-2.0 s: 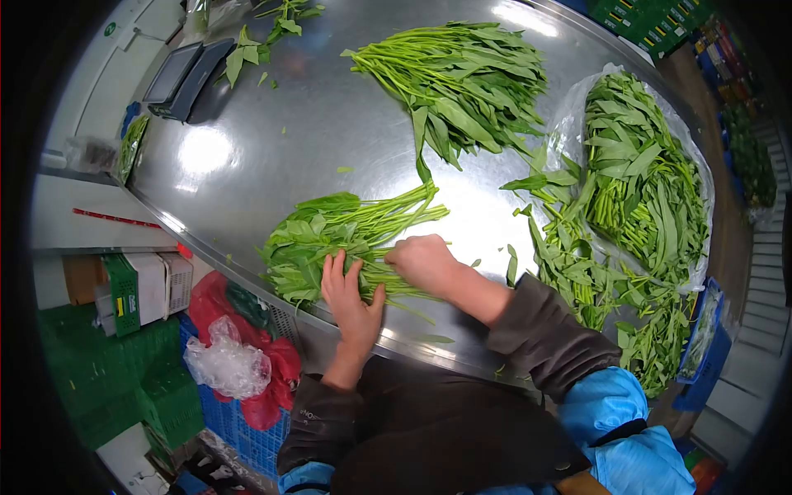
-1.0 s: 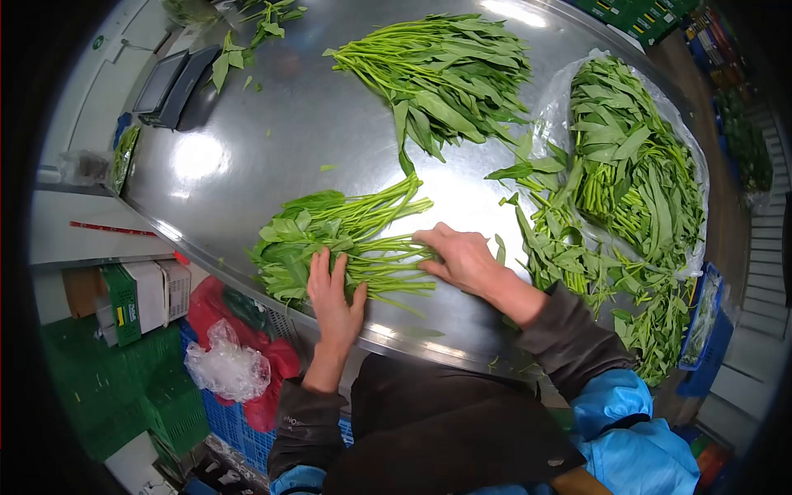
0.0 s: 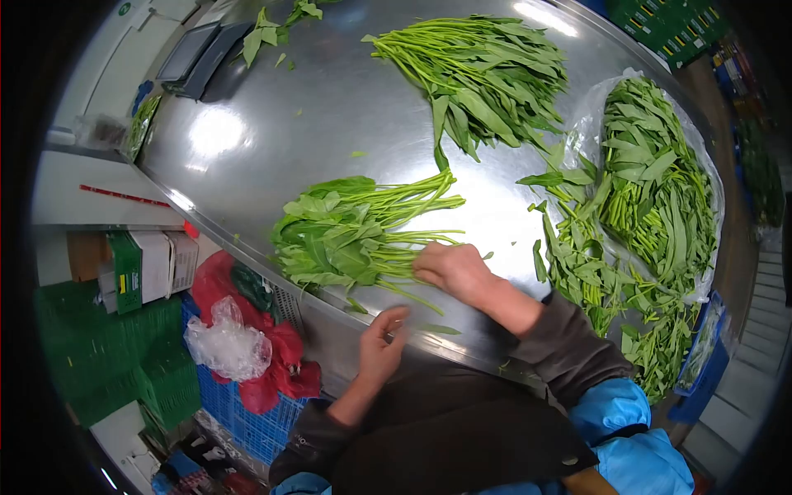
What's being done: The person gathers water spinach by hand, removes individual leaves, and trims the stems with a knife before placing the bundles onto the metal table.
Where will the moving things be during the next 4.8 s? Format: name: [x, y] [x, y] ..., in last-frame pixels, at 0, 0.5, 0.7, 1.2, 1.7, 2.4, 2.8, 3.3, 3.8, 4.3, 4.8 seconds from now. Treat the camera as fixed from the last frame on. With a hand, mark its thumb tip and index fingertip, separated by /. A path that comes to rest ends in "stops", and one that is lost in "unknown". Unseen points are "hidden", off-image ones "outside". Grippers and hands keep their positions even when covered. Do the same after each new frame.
bunch of water spinach: [356, 235] [358, 235] [357, 230] [354, 239] [377, 235] [400, 260] [270, 238] [414, 235] [417, 233] [419, 227] [419, 226]
left hand: [407, 330]/[405, 311] [395, 312]/[395, 300] [399, 303]/[400, 294] [413, 295]/[413, 278] [399, 328]/[403, 304] [412, 361]/[416, 337] [313, 327]/[301, 291] [419, 317]/[424, 305] [428, 324]/[445, 306] [438, 329]/[448, 310] [446, 323]/[447, 300]
right hand: [425, 275]/[426, 268] [491, 238]/[485, 219] [413, 214]/[399, 189] [411, 259]/[427, 229] [444, 296]/[437, 289] [440, 342]/[434, 330] [563, 273]/[557, 285] [445, 304]/[436, 312] [460, 305]/[456, 298] [471, 288]/[469, 275] [408, 297]/[415, 270]

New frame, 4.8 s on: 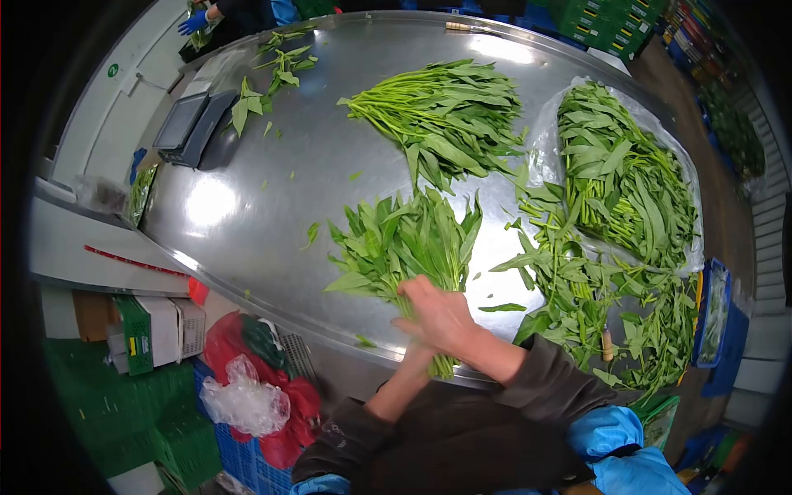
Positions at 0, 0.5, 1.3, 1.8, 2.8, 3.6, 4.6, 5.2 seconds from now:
bunch of water spinach: [411, 260] [406, 255] [407, 260] [409, 261] [416, 261] [417, 262] [419, 265] [354, 218]
left hand: [449, 340]/[446, 321] [455, 338]/[450, 324] [447, 331]/[451, 326] [454, 333]/[455, 325] [460, 334]/[454, 320] [459, 334]/[452, 321] [458, 339]/[463, 327] [371, 302]/[364, 279]
right hand: [408, 316]/[410, 292] [408, 305]/[406, 286] [415, 297]/[427, 287] [426, 294]/[437, 279] [432, 295]/[432, 285] [418, 291]/[415, 286] [489, 295]/[491, 276] [491, 324]/[484, 317]

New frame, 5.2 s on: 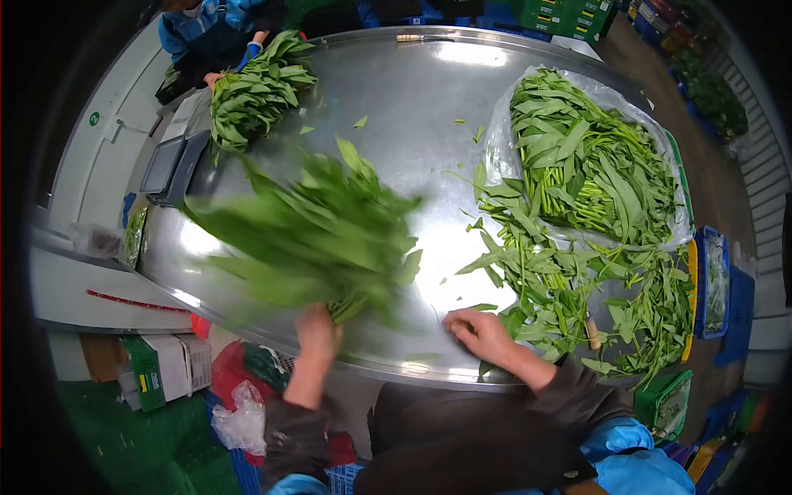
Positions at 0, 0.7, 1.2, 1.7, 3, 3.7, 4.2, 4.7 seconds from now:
bunch of water spinach: [316, 241] [384, 275] [293, 256] [350, 155] [318, 156] [322, 157] stops
left hand: [341, 316]/[331, 296] [308, 304]/[311, 279] [319, 311]/[320, 288] [292, 163]/[304, 139] [281, 163]/[280, 170] [283, 176]/[283, 170] [284, 169]/[284, 177] [287, 172]/[285, 177]
right hand: [455, 326]/[449, 320] [445, 363]/[442, 358] [364, 347]/[362, 342] [365, 307]/[365, 305] [363, 311]/[362, 306] stops

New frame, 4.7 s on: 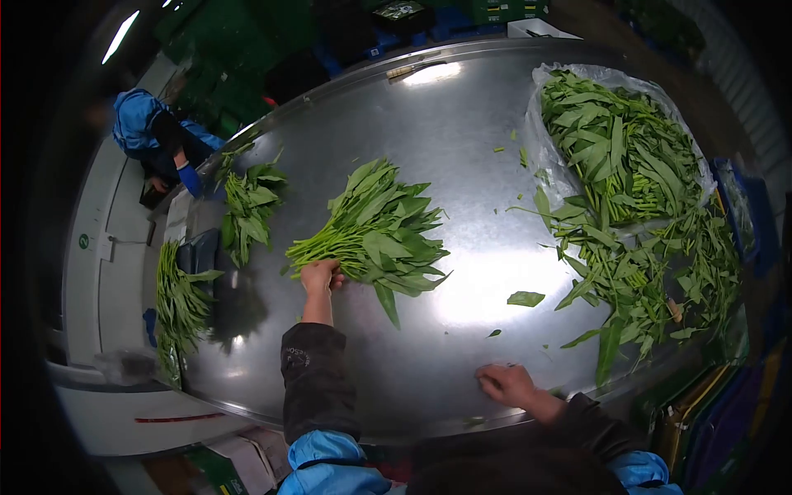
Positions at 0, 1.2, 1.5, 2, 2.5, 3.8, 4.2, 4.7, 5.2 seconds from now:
long narrow spinach leaf: hidden hidden hidden hidden [332, 304] [490, 286] stops
left hand: [335, 258]/[334, 264] [319, 257]/[313, 261] [318, 258]/[314, 261] [317, 259]/[310, 261] [313, 260]/[310, 263] [322, 249]/[320, 246] [317, 253]/[316, 246] [333, 253]/[327, 240] [492, 327]/[475, 302]
right hand: [484, 381]/[481, 376] [484, 383]/[480, 377] [484, 382]/[481, 377] [484, 381]/[481, 377] [484, 382]/[481, 377] [484, 382]/[481, 377] [484, 382]/[482, 377] [485, 382]/[483, 377] [524, 379]/[521, 372]

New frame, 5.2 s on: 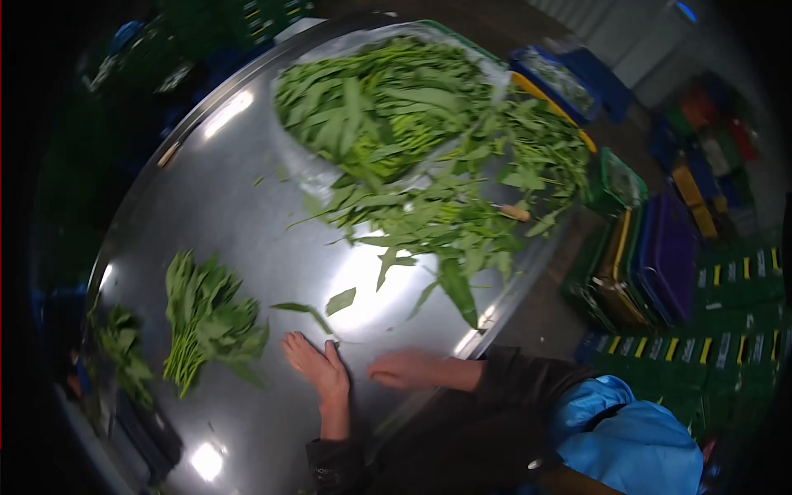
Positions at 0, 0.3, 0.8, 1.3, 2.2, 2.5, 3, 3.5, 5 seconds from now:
bunch of water spinach: [208, 322] [208, 322] [208, 322] [208, 322] [203, 324] [207, 320] [205, 321] [194, 312] [194, 312]
curved knife with wooden handle: [502, 209] [502, 209] [505, 210] [505, 229] [450, 279] [445, 278] [447, 277] [399, 313] [512, 132]
pile of loose leaves and stem trimmings: [464, 210] [464, 210] [475, 193] [464, 200] [464, 200] [464, 200] [464, 200] [464, 200] [559, 113]
long narrow spinach leaf: [303, 311] [325, 282] [368, 224] hidden hidden hidden hidden hidden hidden
left hand: [329, 344]/[298, 333] [364, 313]/[329, 296] [417, 216]/[391, 204] [200, 365]/[202, 366] [194, 370]/[195, 371] [190, 372]/[194, 376] [185, 370]/[187, 375] [290, 353]/[299, 335] [420, 72]/[391, 48]
right hand: [382, 373]/[377, 368] [515, 240]/[512, 226] [518, 214]/[515, 203] [517, 235]/[515, 239] [469, 298]/[468, 292] [465, 295]/[464, 289] [465, 293]/[462, 286] [424, 322]/[412, 318] [526, 140]/[524, 135]

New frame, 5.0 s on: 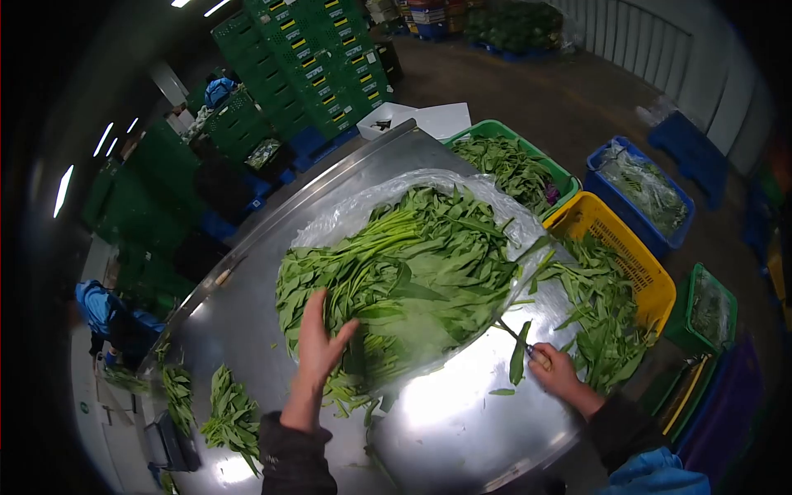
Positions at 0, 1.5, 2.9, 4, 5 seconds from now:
curved knife with wooden handle: [522, 343] [527, 357] [528, 358] [528, 358] [538, 340]
bunch of thick-stemmed water spinach: [353, 254] [360, 237] [352, 233] [354, 233] [296, 253]
left hand: [353, 326]/[323, 292] [373, 250]/[369, 224] [364, 233]/[354, 216] [370, 246]/[366, 221] [296, 226]/[281, 210]

